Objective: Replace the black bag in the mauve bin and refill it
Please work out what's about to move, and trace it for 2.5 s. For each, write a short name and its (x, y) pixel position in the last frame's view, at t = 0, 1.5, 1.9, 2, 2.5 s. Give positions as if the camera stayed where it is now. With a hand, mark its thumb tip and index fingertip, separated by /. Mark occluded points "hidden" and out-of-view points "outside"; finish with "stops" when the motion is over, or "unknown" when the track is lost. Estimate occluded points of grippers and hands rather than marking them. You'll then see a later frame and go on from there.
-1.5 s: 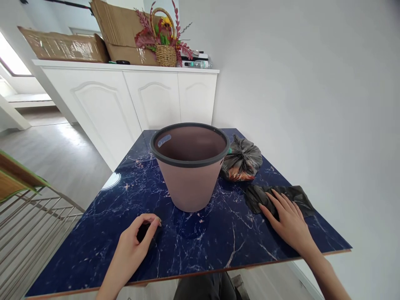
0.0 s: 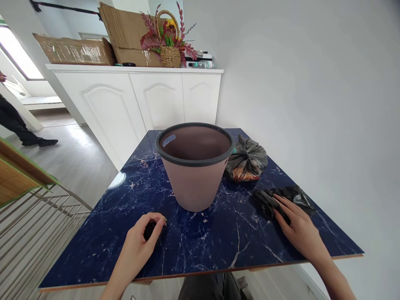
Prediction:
empty black bin liner: (281, 203) (221, 249) (216, 248) (212, 245) (205, 244)
left hand: (164, 219)/(164, 222) (180, 256)/(183, 248) (174, 245)/(170, 240) (170, 243)/(166, 237) (151, 246)/(144, 239)
right hand: (275, 211)/(270, 198) (239, 243)/(224, 235) (255, 233)/(238, 223) (260, 229)/(241, 222) (241, 238)/(238, 217)

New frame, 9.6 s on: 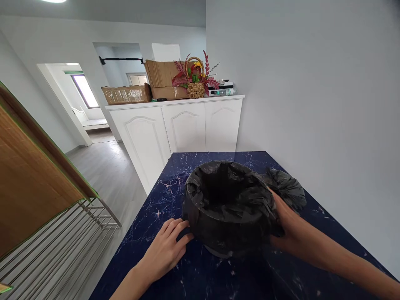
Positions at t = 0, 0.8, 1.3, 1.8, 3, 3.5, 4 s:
empty black bin liner: (230, 204) (240, 214) (285, 222) (358, 233) stops
mauve plastic bin: (228, 218) (239, 227) (283, 237) (352, 251) stops
left hand: (181, 240)/(194, 238) (174, 246)/(177, 241) (174, 243)/(176, 239) (184, 241)/(186, 230) (195, 205)/(194, 192) (195, 205)/(194, 192) unknown
right hand: (260, 229)/(261, 184) (269, 252)/(265, 250) unknown

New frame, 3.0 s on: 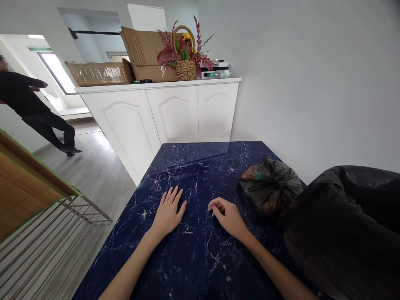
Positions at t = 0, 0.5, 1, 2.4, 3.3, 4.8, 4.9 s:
filled black trash bag: (269, 188) (269, 188) (269, 188) (269, 188) (269, 188) (220, 195) (212, 194)
right hand: (213, 205)/(209, 209) (213, 205)/(209, 209) (213, 206)/(209, 210) (223, 199)/(218, 196) (231, 196)/(235, 185) (201, 233)/(189, 211) (201, 233)/(186, 217)

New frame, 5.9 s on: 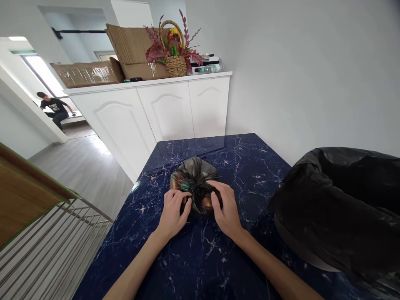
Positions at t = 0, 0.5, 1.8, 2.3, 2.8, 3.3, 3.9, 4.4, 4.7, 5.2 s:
filled black trash bag: (196, 183) (196, 190) (197, 194) (196, 190) (195, 191) (198, 191) (202, 190) (199, 190) (200, 192) (195, 192)
clear bottle with teal cap: hidden hidden hidden hidden (189, 203) (189, 203) (189, 203) (191, 194) (179, 192) (121, 207)
orange drink can: hidden hidden hidden hidden (206, 210) (208, 214) (210, 210) (210, 208) (211, 203) (211, 204)
left hand: (189, 200)/(192, 198) (191, 201)/(190, 190) (160, 188)/(156, 186) (187, 204)/(191, 201) (191, 212)/(184, 228) (194, 213)/(182, 205) (194, 208)/(187, 201) (185, 198)/(182, 195) (155, 188)/(158, 185) (104, 189)/(101, 186)
right hand: (213, 195)/(207, 184) (212, 195)/(204, 185) (240, 181)/(239, 185) (208, 204)/(203, 200) (208, 206)/(213, 214) (210, 223)/(212, 230) (214, 207)/(211, 202) (210, 213)/(203, 200) (210, 212)/(208, 194) (210, 212)/(208, 194)

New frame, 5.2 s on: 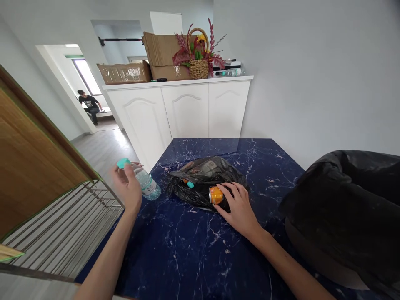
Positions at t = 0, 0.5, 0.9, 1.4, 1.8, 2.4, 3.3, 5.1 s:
clear bottle with teal cap: (141, 180) (148, 168) stops
orange drink can: (219, 195) (220, 192) (221, 190) (210, 196) (191, 191) (140, 186) (144, 191) (144, 191)
left hand: (129, 163)/(126, 162) (161, 173)/(149, 168) (159, 173)/(136, 166) (194, 199)/(190, 182) (193, 191)/(186, 177) (151, 181)/(126, 169) (191, 192)/(190, 182) unknown
right hand: (218, 203)/(217, 185) (222, 200)/(222, 183) (224, 198)/(226, 183) (214, 205)/(216, 187) stops

